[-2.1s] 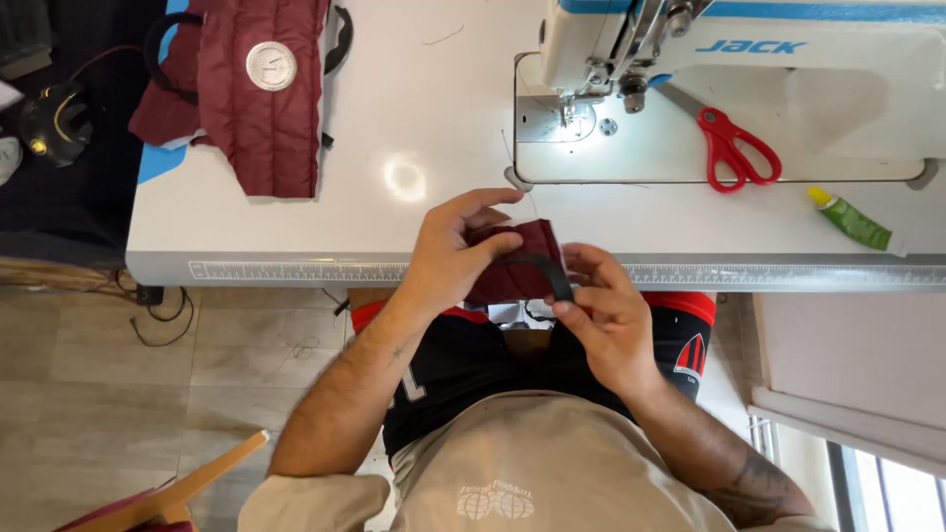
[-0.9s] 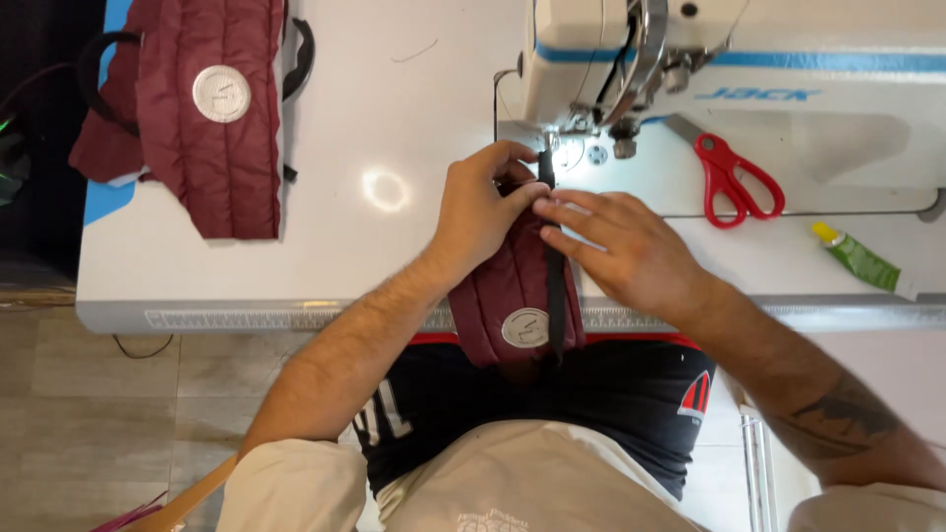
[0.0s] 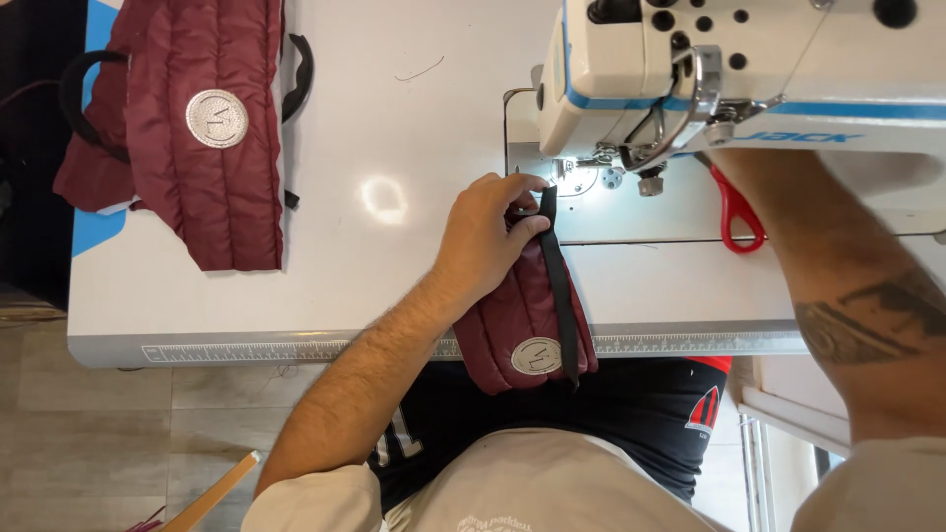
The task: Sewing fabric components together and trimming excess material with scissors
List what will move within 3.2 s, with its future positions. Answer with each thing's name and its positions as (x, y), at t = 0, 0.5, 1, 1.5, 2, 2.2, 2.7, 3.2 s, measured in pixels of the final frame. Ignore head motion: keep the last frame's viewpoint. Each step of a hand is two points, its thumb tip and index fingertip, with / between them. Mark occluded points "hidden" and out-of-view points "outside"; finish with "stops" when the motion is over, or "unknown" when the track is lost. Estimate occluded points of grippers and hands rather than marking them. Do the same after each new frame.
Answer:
maroon quilted fabric panel with round logo: (525, 318) (543, 325) (548, 323) (555, 328) (530, 325) (531, 325) (527, 322) (522, 303)
black fabric strap: (563, 303) (584, 329) (590, 325) (586, 329) (573, 317) stops
left hand: (544, 221)/(542, 186) (565, 221)/(556, 186) (513, 160)/(507, 139) (554, 283)/(543, 254) (547, 274)/(543, 240) (548, 275)/(545, 240) (552, 265)/(560, 221) (549, 242)/(559, 200)
right hand: (685, 147)/(684, 134) (571, 298)/(561, 272) (576, 295)/(564, 269) (573, 291)/(561, 268) (579, 291)/(563, 279) (578, 292)/(564, 281) (580, 289)/(562, 266) (576, 267)/(559, 239)

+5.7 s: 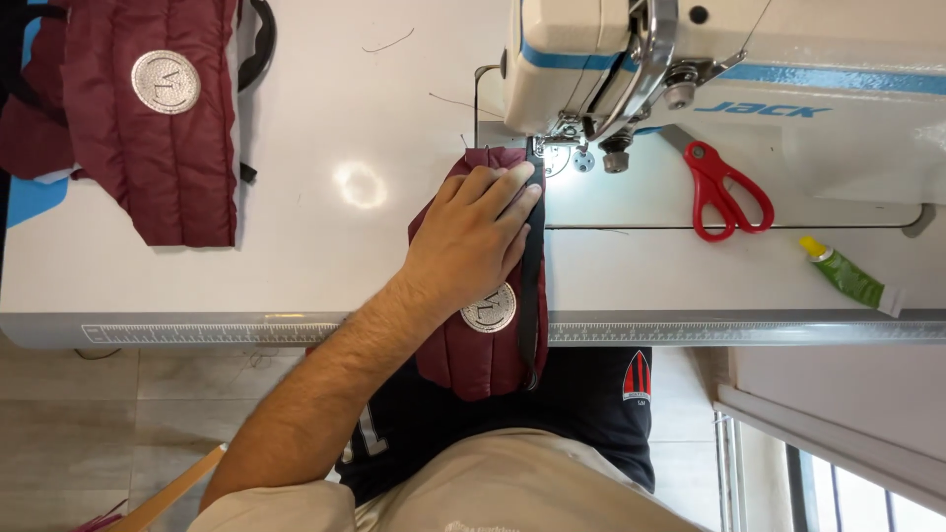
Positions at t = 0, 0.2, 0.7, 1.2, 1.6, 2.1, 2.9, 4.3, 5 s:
maroon quilted fabric panel with round logo: (482, 299) (484, 300) (490, 301) (482, 304) (483, 306) (483, 299) (479, 304) (479, 275) (488, 294)
black fabric strap: (529, 303) (531, 306) (537, 305) (529, 315) (529, 312) (530, 307) (526, 311) (544, 328) (538, 326)
left hand: (530, 222)/(535, 188) (530, 223)/(538, 191) (527, 232)/(538, 200) (526, 231)/(537, 202) (524, 226)/(536, 199) (521, 218)/(532, 192) (518, 222)/(530, 199) (504, 348)/(546, 339) (529, 291)/(515, 192)

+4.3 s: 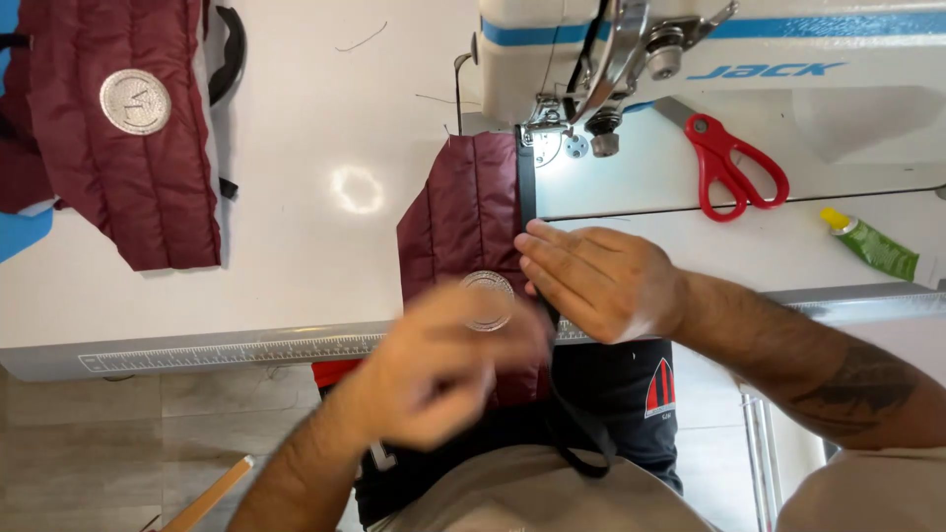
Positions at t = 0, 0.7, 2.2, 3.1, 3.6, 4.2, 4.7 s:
maroon quilted fabric panel with round logo: (470, 273) (482, 293) (478, 294) (480, 283) stops
left hand: (497, 352)/(542, 340) (527, 286)/(504, 182) (527, 291)/(519, 200) (525, 269)/(520, 178) (534, 282)/(503, 169) stops

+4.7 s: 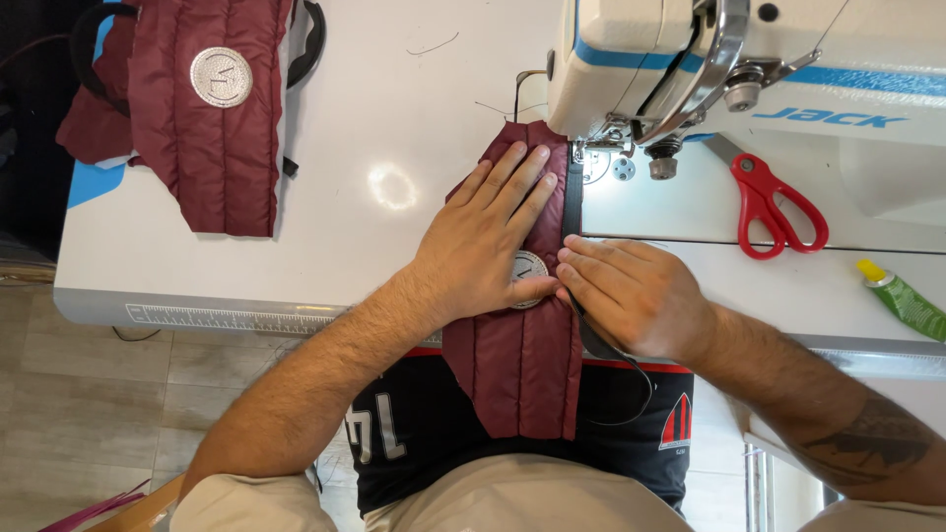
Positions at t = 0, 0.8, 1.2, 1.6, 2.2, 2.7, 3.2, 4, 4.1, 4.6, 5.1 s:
maroon quilted fabric panel with round logo: (517, 281) (519, 244) (519, 246) (519, 245) (524, 198) (515, 197) (510, 202) (520, 205) (520, 202) (519, 201) (519, 150)
black fabric strap: (591, 337) (592, 311) (577, 317) (575, 318) (592, 282) (584, 287) (563, 301) (578, 312) (581, 308) (576, 306) (572, 262)
left hand: (566, 287)/(552, 178) (577, 275)/(554, 161) (569, 301)/(551, 183) (567, 299)/(550, 186) (573, 253)/(556, 132) (581, 301)/(553, 173) (561, 306)/(544, 192) (557, 322)/(551, 217) (558, 323)/(551, 218) (558, 321)/(550, 215) (557, 272)/(550, 167)
right hand: (556, 293)/(559, 271) (569, 282)/(569, 265) (559, 307)/(560, 289) (560, 307)/(557, 289) (577, 250)/(561, 234) (572, 289)/(573, 272) (566, 349)/(549, 330) (565, 354)/(567, 334) (567, 353)/(571, 333) (583, 340)/(563, 328) (575, 290)/(556, 271)

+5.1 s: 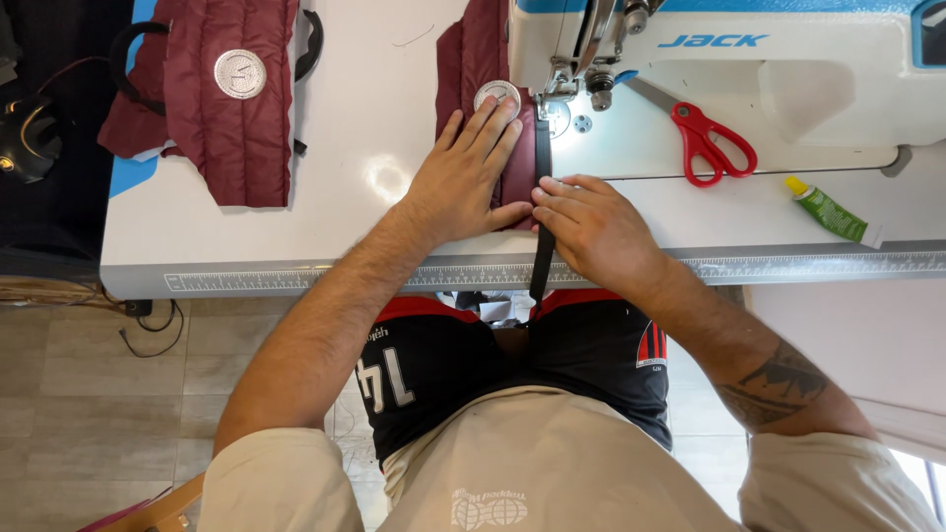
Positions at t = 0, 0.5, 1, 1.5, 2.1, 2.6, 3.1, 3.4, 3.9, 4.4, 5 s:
maroon quilted fabric panel with round logo: (491, 108) (485, 79) (488, 80) (486, 76) (482, 41) (481, 18) (484, 20) (480, 14) (477, 11) (480, 13) (471, 5)
black fabric strap: (544, 199) (540, 176) (540, 180) (540, 183) (536, 165) (536, 146) (539, 152) (537, 150) (538, 148) (537, 151) (532, 142)
left hand: (533, 211)/(518, 123) (530, 185)/(517, 98) (530, 189)/(521, 117) (529, 187)/(520, 114) (526, 144)/(523, 70) (528, 122)/(523, 46) (552, 151)/(530, 70) (549, 148)/(528, 62) (549, 148)/(528, 58) (549, 153)/(530, 61) (544, 136)/(512, 40)
right hand: (549, 223)/(531, 209) (535, 222)/(531, 209) (539, 260)/(530, 251) (540, 253)/(531, 246) (536, 212)/(525, 203) (532, 194)/(529, 187) (596, 160)/(580, 128) (588, 162)/(583, 121) (579, 169)/(585, 118) (582, 168)/(589, 120) (592, 162)/(592, 130)

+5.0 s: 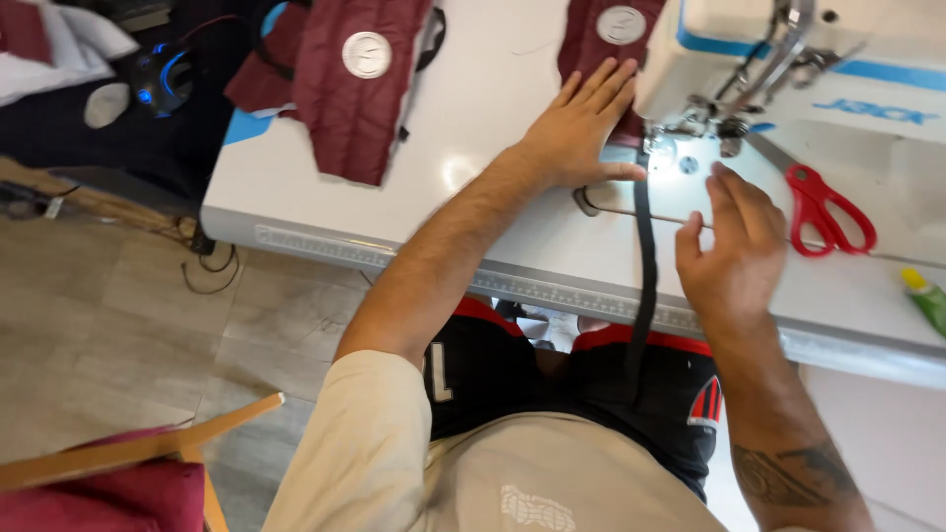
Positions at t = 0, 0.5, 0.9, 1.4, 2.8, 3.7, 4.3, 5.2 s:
maroon quilted fabric panel with round logo: (613, 33) (618, 55) stops
black fabric strap: (641, 177) (641, 185) (646, 207) (654, 211) (664, 213) (650, 216) (646, 214) (642, 213)
maroon quilted fabric panel with round logo: (358, 58) (361, 56) (401, 122) (547, 277) (589, 288) (584, 288) (580, 285) (578, 275)
left hand: (649, 172)/(638, 72) (329, 37)/(293, 9) (372, 112)/(354, 65) (511, 274)/(498, 227) (622, 251)/(629, 185) (626, 244)/(648, 197) (626, 241)/(648, 197) (622, 232)/(643, 186)
right hand: (702, 211)/(710, 178) (688, 207)/(693, 179) (675, 280)/(641, 248) (652, 330)/(665, 308) (646, 309)/(639, 300) (637, 309)/(628, 298) (631, 296)/(626, 279) (635, 287)/(623, 267)

